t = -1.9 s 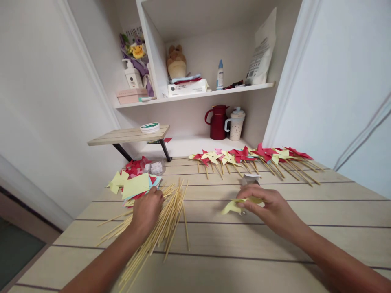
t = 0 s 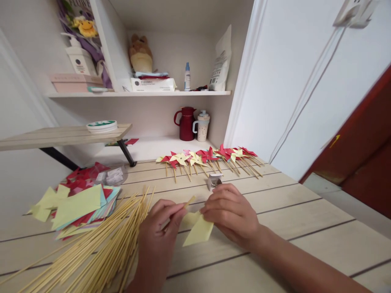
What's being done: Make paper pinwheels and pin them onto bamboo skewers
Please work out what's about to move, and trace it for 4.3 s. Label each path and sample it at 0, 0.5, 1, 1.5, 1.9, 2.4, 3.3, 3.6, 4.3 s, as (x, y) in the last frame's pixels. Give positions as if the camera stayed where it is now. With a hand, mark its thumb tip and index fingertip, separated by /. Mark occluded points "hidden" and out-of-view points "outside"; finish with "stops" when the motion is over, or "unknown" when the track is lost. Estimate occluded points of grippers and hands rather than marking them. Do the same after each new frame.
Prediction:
bamboo skewer: (175, 215) (182, 224) (181, 221) (182, 222) stops
left hand: (184, 209)/(188, 209) (192, 215)/(197, 216) (189, 215)/(194, 215) (188, 215)/(193, 211) (190, 217)/(195, 212) (190, 220)/(196, 213) (187, 220)/(196, 214) (184, 220)/(196, 215) (179, 221)/(195, 214)

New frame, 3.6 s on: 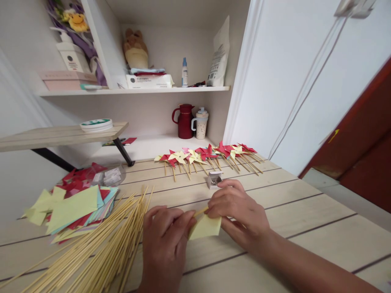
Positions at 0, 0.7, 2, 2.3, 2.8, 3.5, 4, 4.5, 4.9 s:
yellow paper pinwheel: (205, 224) (205, 226) (206, 229) stops
left hand: (183, 221)/(195, 215) (179, 222)/(195, 214) (184, 221)/(195, 214) (180, 224)/(195, 215) (181, 225)/(196, 218) (182, 226)/(195, 219) (185, 225)/(197, 225) (186, 222)/(197, 230) (187, 225)/(198, 229)

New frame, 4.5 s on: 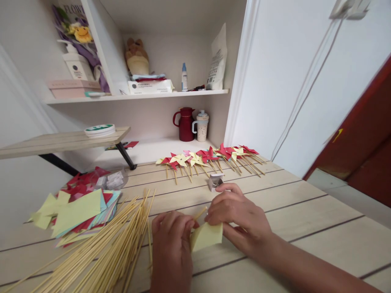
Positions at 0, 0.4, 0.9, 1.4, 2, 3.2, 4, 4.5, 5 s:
yellow paper pinwheel: (206, 234) (207, 233) (207, 233) (206, 233) (205, 231) (200, 228) (203, 225) stops
bamboo skewer: (186, 230) (189, 230) (190, 232) (185, 228) (183, 228) (179, 224) (183, 224) stops
left hand: (187, 225)/(198, 232) (188, 228)/(200, 231) (190, 230)/(203, 231) (187, 223)/(195, 218) (181, 225)/(192, 219) (184, 210)/(194, 215) (185, 221)/(194, 215) stops

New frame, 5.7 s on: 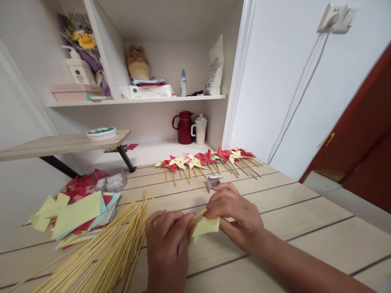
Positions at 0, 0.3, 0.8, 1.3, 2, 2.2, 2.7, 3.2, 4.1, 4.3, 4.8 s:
yellow paper pinwheel: (205, 225) (205, 225) (208, 230) (210, 236) (212, 239) (211, 233) (206, 219) (212, 196) (149, 176) (151, 177) (163, 169)
bamboo skewer: (185, 225) (185, 224) (184, 227) (184, 233) (186, 234) (187, 236) (184, 219) (192, 214) (164, 213) (169, 214) (180, 199)
left hand: (181, 224)/(195, 218) (178, 227)/(194, 217) (178, 229)/(192, 220) (176, 235)/(193, 227) (179, 234)/(192, 231) (180, 237)/(192, 237) (184, 219)/(189, 209) (188, 218)/(192, 223) (166, 204)/(169, 204) (169, 205)/(173, 205) (178, 207)/(178, 199)
right hand: (211, 213)/(209, 220) (211, 214)/(209, 221) (211, 220)/(211, 225) (213, 224)/(212, 230) (219, 220)/(208, 225) (220, 220)/(208, 225) (221, 206)/(210, 210) (217, 192)/(213, 184) (191, 216)/(190, 217) (181, 235)/(179, 228) (192, 221)/(197, 230)

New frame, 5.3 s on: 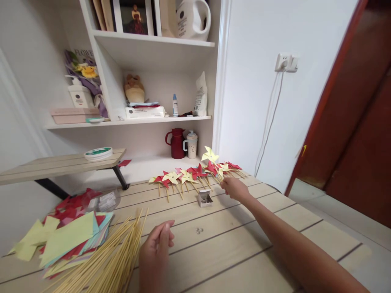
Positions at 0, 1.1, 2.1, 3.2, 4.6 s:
yellow paper pinwheel: (210, 155) (203, 167) stops
bamboo skewer: (219, 175) (212, 181) hidden hidden hidden
yellow paper square with diagonal slits: (68, 238) (68, 238) (68, 238) (77, 231) (43, 232)
left hand: (170, 224)/(173, 224) (191, 245)/(197, 252) (158, 236)/(166, 235) (98, 232)/(86, 228) (53, 227)/(57, 229)
right hand: (220, 186)/(221, 187) (215, 191)/(217, 189) (187, 223)/(186, 228) (192, 219)/(190, 225) (189, 223)/(190, 232)

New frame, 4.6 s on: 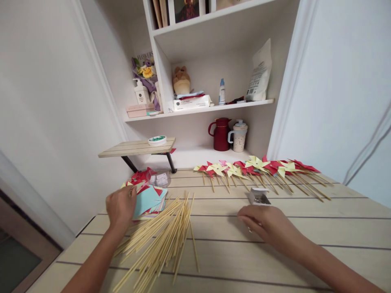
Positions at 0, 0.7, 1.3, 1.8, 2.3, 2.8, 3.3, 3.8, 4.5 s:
yellow paper square with diagonal slits: (129, 190) (236, 209) (255, 202) (238, 207) (218, 193) (224, 194) (228, 197) (227, 198) hidden
left hand: (134, 188)/(135, 190) (223, 194)/(223, 194) (225, 201)/(227, 206) (218, 198)/(230, 193) (207, 193)/(215, 182) (212, 196)/(220, 184) (219, 200)/(225, 187) (220, 202)/(224, 189) unknown
right hand: (242, 216)/(241, 225) (254, 199)/(239, 185) (255, 194)/(258, 199) (250, 213)/(244, 221) (250, 205)/(248, 180) (244, 212)/(234, 196) (246, 207)/(243, 207) (248, 206)/(243, 205) (249, 205)/(251, 178)

